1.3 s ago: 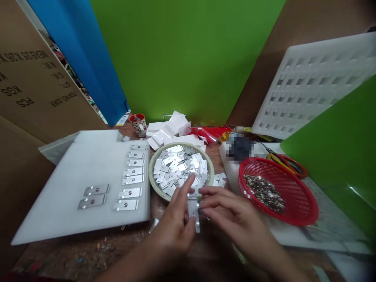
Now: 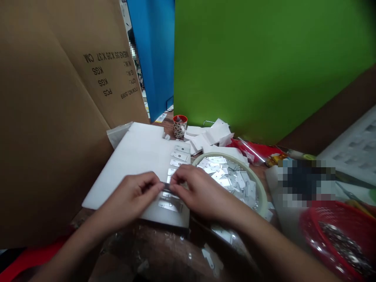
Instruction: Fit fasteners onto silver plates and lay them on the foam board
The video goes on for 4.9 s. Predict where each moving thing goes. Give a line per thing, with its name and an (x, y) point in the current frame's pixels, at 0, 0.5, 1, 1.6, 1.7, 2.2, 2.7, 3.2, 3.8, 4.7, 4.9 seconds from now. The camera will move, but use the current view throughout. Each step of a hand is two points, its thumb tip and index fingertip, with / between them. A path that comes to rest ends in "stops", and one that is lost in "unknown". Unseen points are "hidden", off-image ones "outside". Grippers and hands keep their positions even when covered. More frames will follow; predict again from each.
silver metal plate: (166, 186) (145, 172) (145, 171) stops
silver metal plate: hidden hidden hidden hidden hidden hidden hidden hidden (288, 229) (279, 230) (271, 228)
left hand: (163, 185)/(159, 198) (135, 175)/(133, 175) (139, 182)/(140, 177) (139, 192)/(147, 183) (141, 192)/(147, 184) (139, 196)/(146, 181) (213, 240)/(230, 233) (279, 279)/outside (304, 248)/(282, 227) (275, 229)/(276, 231) (265, 225)/(273, 231)
right hand: (173, 186)/(172, 190) (151, 170)/(148, 166) (151, 168)/(151, 168) (155, 174)/(154, 176) (154, 174)/(155, 177) (158, 175)/(152, 173) (266, 178)/(256, 173) (255, 173)/(251, 173) (314, 222)/(310, 227) outside/(361, 224) outside/(346, 232)

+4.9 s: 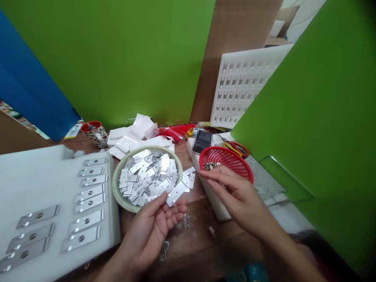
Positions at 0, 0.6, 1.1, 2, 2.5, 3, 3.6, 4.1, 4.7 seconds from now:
silver metal plate: (176, 194) (169, 205) (67, 210) (45, 200) stops
silver metal plate: hidden hidden hidden hidden hidden (166, 183) (156, 199) stops
left hand: (170, 195)/(174, 197) (168, 201)/(179, 207) (39, 230)/(59, 213) (7, 227)/(21, 207) (132, 241)/(143, 221) (157, 206)/(163, 198) (156, 203)/(161, 191) (155, 200)/(158, 190) (154, 202)/(155, 187)
right hand: (210, 180)/(199, 172) (178, 199)/(172, 196) (76, 203)/(74, 208) (41, 188)/(43, 188) (174, 164)/(169, 160) (168, 177)/(168, 179) (217, 176)/(214, 177) (216, 164)/(216, 164) (167, 195)/(163, 196)

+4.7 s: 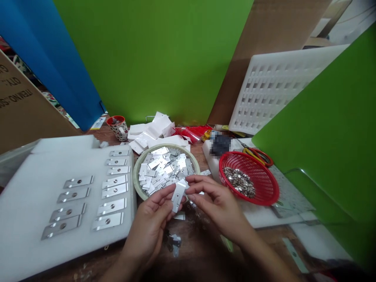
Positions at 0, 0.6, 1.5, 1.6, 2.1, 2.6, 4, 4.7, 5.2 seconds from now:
silver metal plate: (179, 195) (181, 202) (176, 196) (173, 197) (154, 210) hidden (84, 170) stops
left hand: (178, 199)/(176, 185) (183, 201)/(183, 199) (172, 204)/(170, 212) (172, 203)/(171, 211) (149, 212)/(147, 216) (84, 181)/(78, 188) (122, 222)/(111, 228) (193, 200)/(193, 194) (187, 201)/(186, 192)
right hand: (190, 194)/(186, 194) (187, 196)/(183, 196) (174, 197)/(177, 179) (172, 197)/(174, 181) (146, 210)/(153, 212) (133, 207)/(136, 198) (190, 162)/(186, 158) (224, 172)/(218, 169) (240, 172)/(241, 176)

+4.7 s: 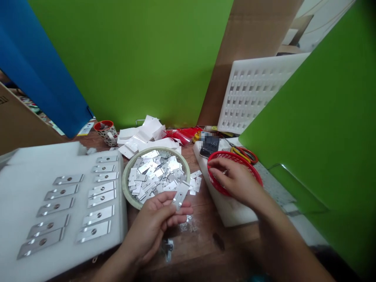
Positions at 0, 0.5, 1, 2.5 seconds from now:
silver metal plate: (180, 195) (175, 196) (175, 202) (154, 209)
left hand: (181, 202)/(181, 195) (176, 203)/(175, 195) (177, 208)/(180, 199) (154, 210)/(160, 208)
right hand: (211, 172)/(206, 169) (228, 171)/(228, 174) (183, 203)/(178, 200) (172, 216)/(157, 211)

